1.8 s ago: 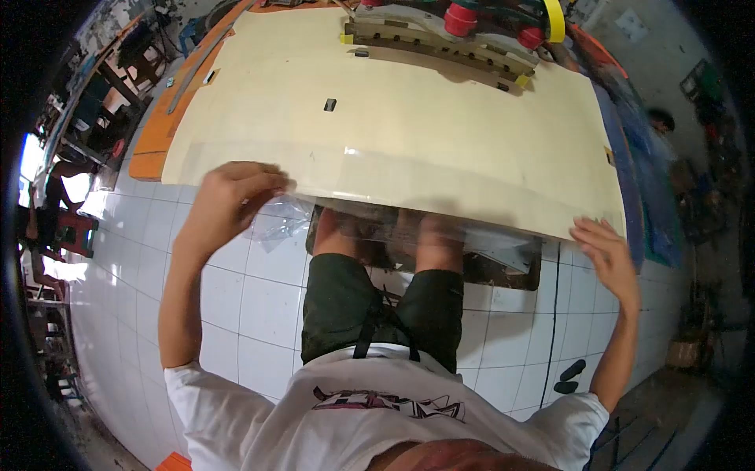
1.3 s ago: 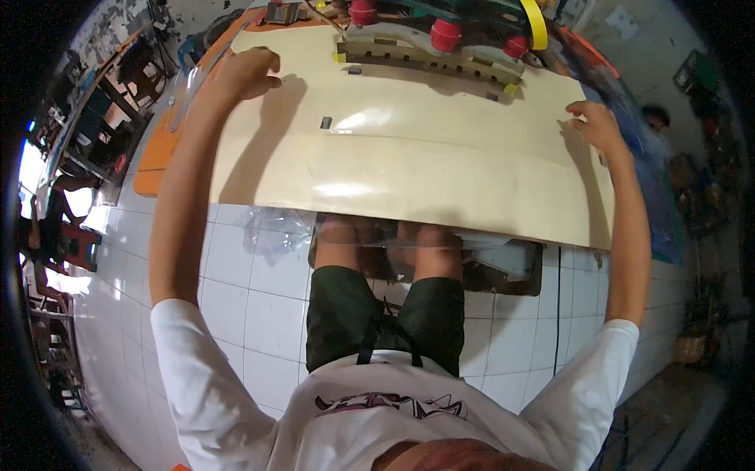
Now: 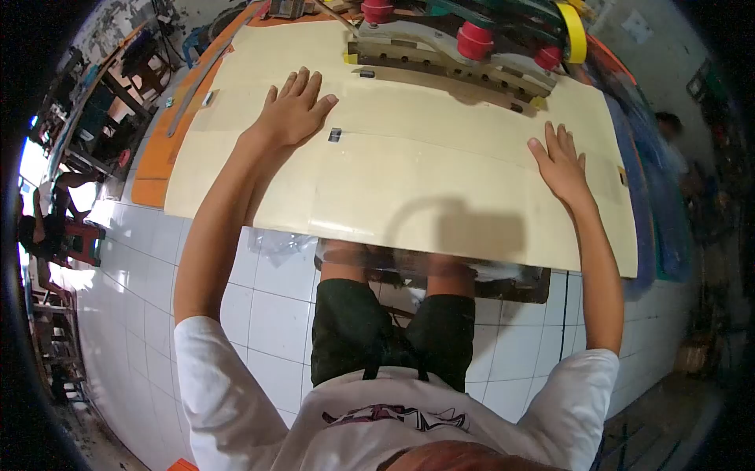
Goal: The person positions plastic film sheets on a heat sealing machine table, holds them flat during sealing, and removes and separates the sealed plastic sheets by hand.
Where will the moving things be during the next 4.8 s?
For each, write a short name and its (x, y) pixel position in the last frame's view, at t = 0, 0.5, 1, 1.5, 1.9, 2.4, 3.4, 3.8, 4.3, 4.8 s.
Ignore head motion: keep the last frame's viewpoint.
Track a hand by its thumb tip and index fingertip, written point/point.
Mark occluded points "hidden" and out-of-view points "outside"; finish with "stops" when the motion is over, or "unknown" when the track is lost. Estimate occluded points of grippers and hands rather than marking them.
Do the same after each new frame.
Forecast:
wide clear plastic sheet: (419, 183) (411, 191) (414, 195) (413, 196) (413, 196) (412, 197) (420, 192) stops
left hand: (331, 98)/(313, 73) (337, 93)/(316, 69) (344, 100)/(334, 75) unknown

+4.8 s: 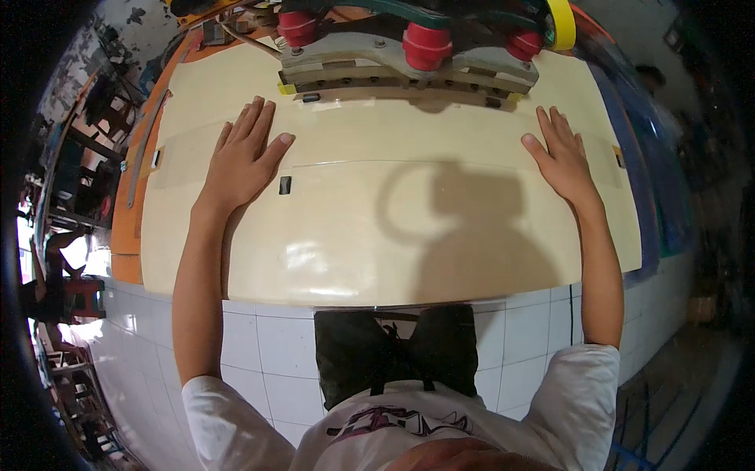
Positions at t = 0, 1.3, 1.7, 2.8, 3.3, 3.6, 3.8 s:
wide clear plastic sheet: (399, 203) (398, 197) (406, 187) stops
left hand: (285, 137)/(267, 103) (285, 137)/(264, 103) (244, 127)/(244, 111) (239, 126)/(242, 120) stops
right hand: (525, 139)/(543, 111) (527, 138)/(544, 110) (559, 123)/(572, 103) (664, 216)/(669, 215) (677, 213)/(675, 217) (676, 212)/(677, 212) (682, 208)/(684, 209)

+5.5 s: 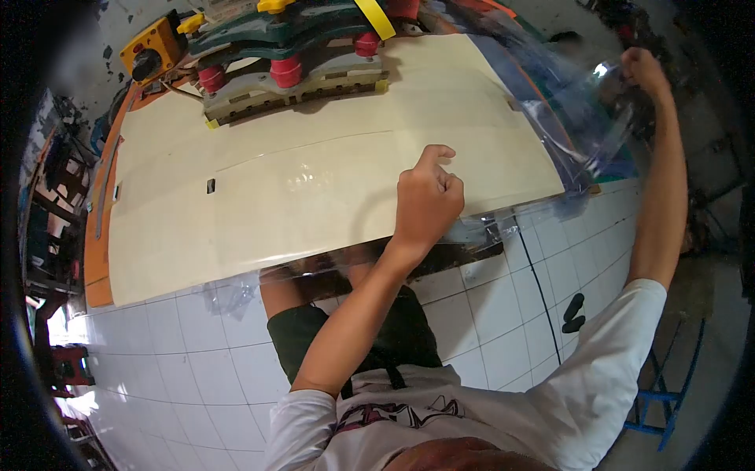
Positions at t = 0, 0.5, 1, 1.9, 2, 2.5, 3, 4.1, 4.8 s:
smaller clear plastic sheet: (549, 130) (550, 104) (462, 174) (414, 260) (415, 260) (393, 244) (364, 236) (358, 273) (333, 207)
left hand: (450, 177)/(451, 157) (455, 174)/(445, 148) (425, 180)/(398, 165) (324, 312)/(271, 270) (303, 316)/(251, 274) (290, 294)/(243, 256) (290, 292)/(244, 256) (254, 300)/(229, 251) (241, 171)/(245, 180)

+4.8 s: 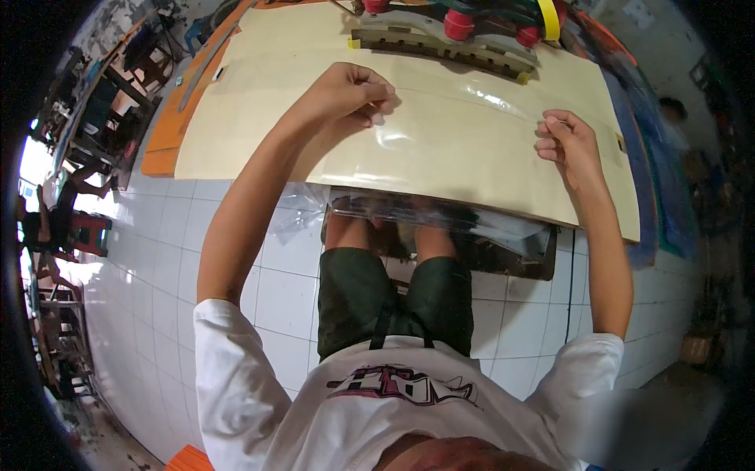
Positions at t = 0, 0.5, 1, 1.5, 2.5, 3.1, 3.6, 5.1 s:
smaller clear plastic sheet: (448, 165) (477, 153) (482, 135) (478, 138) (428, 140) (420, 140) stops
left hand: (387, 91)/(386, 102) (393, 20)/(396, 28) outside outside (348, 67)/(334, 73) (344, 62)/(328, 69) (348, 60)/(344, 68) (355, 63)/(348, 74)
right hand: (550, 118)/(543, 117) (626, 102)/(617, 91) (635, 78)/(624, 68) (634, 74)/(621, 70) (509, 94)/(518, 86) (514, 91)/(515, 87) (512, 96)/(513, 92) (520, 99)/(516, 94)

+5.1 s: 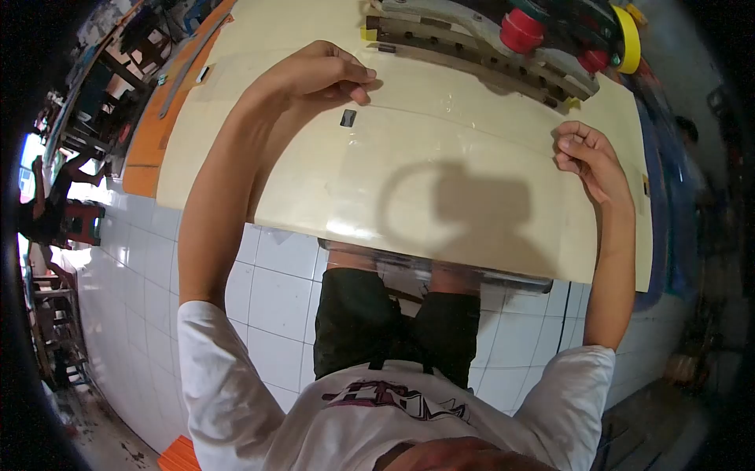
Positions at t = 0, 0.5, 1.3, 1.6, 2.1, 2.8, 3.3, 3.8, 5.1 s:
smaller clear plastic sheet: (442, 183) (444, 180) (446, 178) (447, 175) (448, 173) (448, 175) (447, 174) (447, 175) (457, 173)
left hand: (371, 74)/(361, 87) (379, 71)/(363, 90) (382, 69)/(367, 87) (375, 69)/(371, 85) (378, 69)/(368, 88) (375, 66)/(366, 84) (373, 64)/(369, 83) (371, 65)/(369, 85) (377, 65)/(373, 58)
right hand: (564, 143)/(559, 134) (562, 132)/(556, 128) (562, 133)/(555, 127) (561, 133)/(554, 126) (557, 138)/(552, 123) (555, 137)/(550, 126) (556, 139)/(550, 127) (556, 139)/(551, 126) (563, 122)/(558, 119)

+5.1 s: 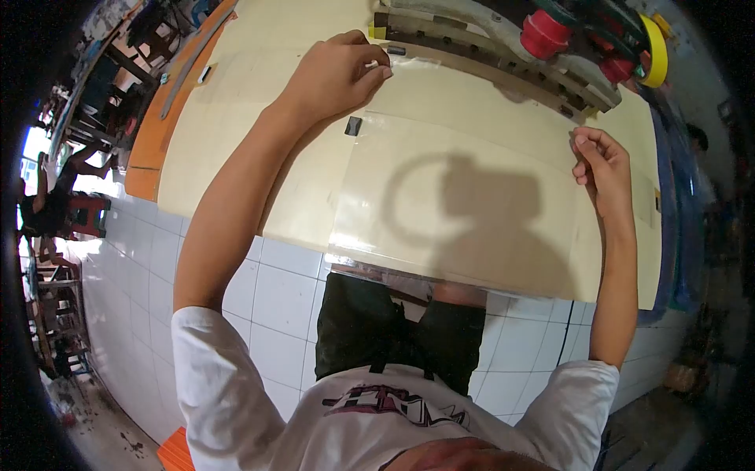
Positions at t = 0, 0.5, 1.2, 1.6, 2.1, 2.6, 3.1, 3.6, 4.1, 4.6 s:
left hand: (384, 69)/(380, 60) (388, 71)/(392, 61) (384, 69)/(392, 56) (382, 66)/(388, 54) (383, 69)/(383, 61) (360, 65)/(358, 64) (270, 132)/(267, 139) (255, 148)/(259, 152) stops
right hand: (578, 136)/(574, 131) (574, 139)/(570, 136) (578, 140)/(576, 135) (577, 138)/(574, 133) (577, 138)/(576, 133) (577, 145)/(573, 143) (638, 251)/(634, 244) (644, 270)/(642, 263) stops

